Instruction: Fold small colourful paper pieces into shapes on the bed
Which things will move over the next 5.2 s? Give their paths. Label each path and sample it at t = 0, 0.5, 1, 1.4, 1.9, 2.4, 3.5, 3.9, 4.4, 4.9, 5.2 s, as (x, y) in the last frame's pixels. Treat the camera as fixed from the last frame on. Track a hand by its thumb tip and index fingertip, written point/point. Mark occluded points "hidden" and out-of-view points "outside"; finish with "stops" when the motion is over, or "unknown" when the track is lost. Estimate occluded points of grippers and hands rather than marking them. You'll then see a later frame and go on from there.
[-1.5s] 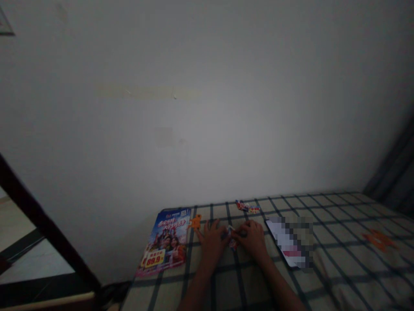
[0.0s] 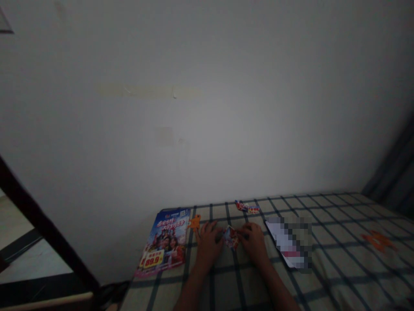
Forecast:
small colourful folded paper: (231, 237) (231, 237) (231, 235) (242, 223) (232, 228) (230, 232) stops
right hand: (239, 234)/(237, 231) (239, 234)/(237, 231) (239, 230)/(240, 230) (248, 227)/(248, 224) (236, 239)/(234, 234) (237, 238)/(232, 235) (240, 240)/(232, 235) (239, 235)/(235, 236) (240, 234)/(236, 231) (236, 238)/(235, 236) (235, 238)/(234, 238)

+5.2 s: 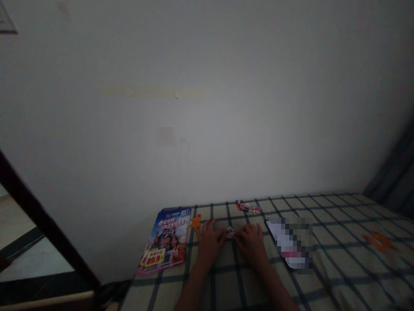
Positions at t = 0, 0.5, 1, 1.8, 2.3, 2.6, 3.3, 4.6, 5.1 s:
right hand: (236, 237)/(235, 237) (237, 234)/(236, 236) (236, 234)/(235, 235) (236, 234)/(236, 237) (237, 234)/(236, 235) (237, 235)/(236, 235) (238, 233)/(235, 235) (235, 234)/(238, 233) (245, 237)/(239, 232)

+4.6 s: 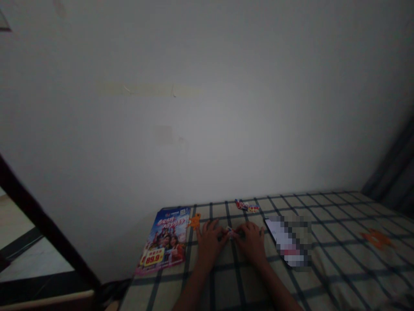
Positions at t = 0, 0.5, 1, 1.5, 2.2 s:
right hand: (234, 233)/(237, 232) (244, 236)/(238, 231) (233, 234)/(236, 234) stops

